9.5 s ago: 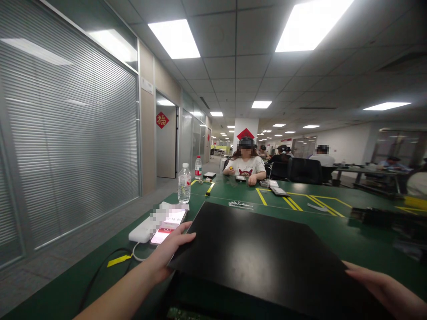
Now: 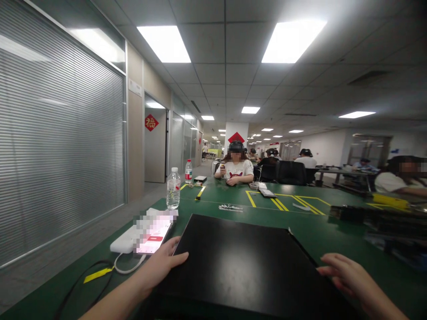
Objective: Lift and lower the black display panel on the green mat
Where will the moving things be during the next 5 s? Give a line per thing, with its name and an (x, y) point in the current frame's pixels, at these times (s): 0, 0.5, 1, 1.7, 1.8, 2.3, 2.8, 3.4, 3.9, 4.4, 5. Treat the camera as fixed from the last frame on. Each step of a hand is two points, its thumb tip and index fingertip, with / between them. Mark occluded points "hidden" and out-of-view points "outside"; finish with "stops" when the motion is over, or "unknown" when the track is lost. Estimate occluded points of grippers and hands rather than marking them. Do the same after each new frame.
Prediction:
left hand: (196, 251)/(191, 240) (196, 252)/(192, 242) (191, 251)/(190, 239) (191, 255)/(189, 240) (191, 254)/(189, 239) (194, 255)/(192, 241) (195, 255)/(192, 242) (195, 254)/(192, 240) (192, 253)/(191, 236) (187, 255)/(186, 239) (182, 265)/(186, 250)

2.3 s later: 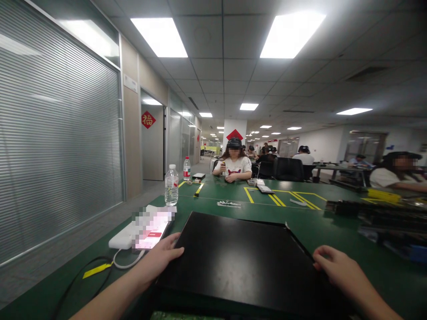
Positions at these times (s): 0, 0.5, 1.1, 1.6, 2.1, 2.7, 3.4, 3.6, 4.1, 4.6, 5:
left hand: (191, 248)/(190, 235) (192, 248)/(189, 235) (191, 247)/(190, 233) (188, 246)/(188, 230) (184, 248)/(183, 233) (179, 257)/(183, 243) (182, 253)/(184, 245) (178, 252)/(184, 243) (174, 251)/(186, 237) (177, 244)/(183, 229) (176, 243)/(177, 233)

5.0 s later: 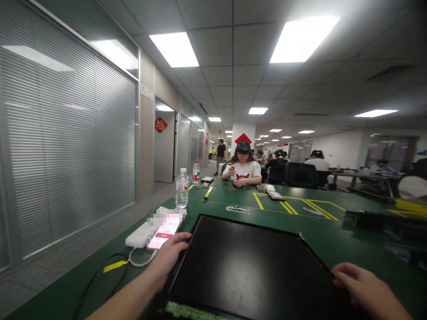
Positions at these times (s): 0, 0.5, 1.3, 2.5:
left hand: (189, 245)/(190, 236) (195, 241)/(191, 233) (193, 244)/(195, 245) (202, 245)/(199, 230)

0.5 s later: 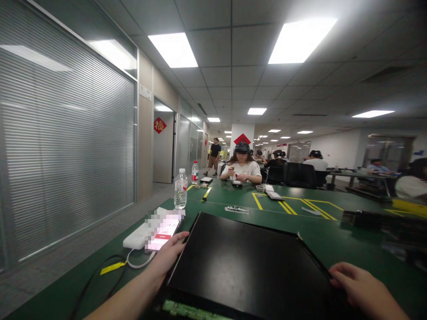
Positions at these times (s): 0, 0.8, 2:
left hand: (194, 242)/(189, 234) (192, 245)/(194, 246) (200, 246)/(198, 230)
right hand: (329, 270)/(329, 277) (328, 271)/(326, 276) (334, 265)/(331, 269)

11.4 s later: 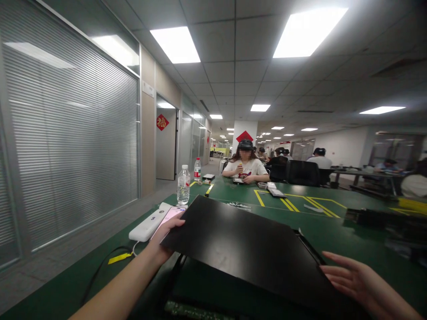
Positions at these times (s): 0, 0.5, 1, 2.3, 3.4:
black flat display panel: (247, 245) (250, 246) (251, 253) (251, 258) (252, 257)
left hand: (188, 222)/(194, 210) (196, 228)/(195, 215) (195, 241)/(194, 226) (196, 244)/(198, 230) (198, 240)/(197, 226)
right hand: (328, 255)/(324, 254) (335, 255)/(331, 252) (337, 255)/(334, 257) (333, 263)/(329, 265) (333, 264)/(328, 266)

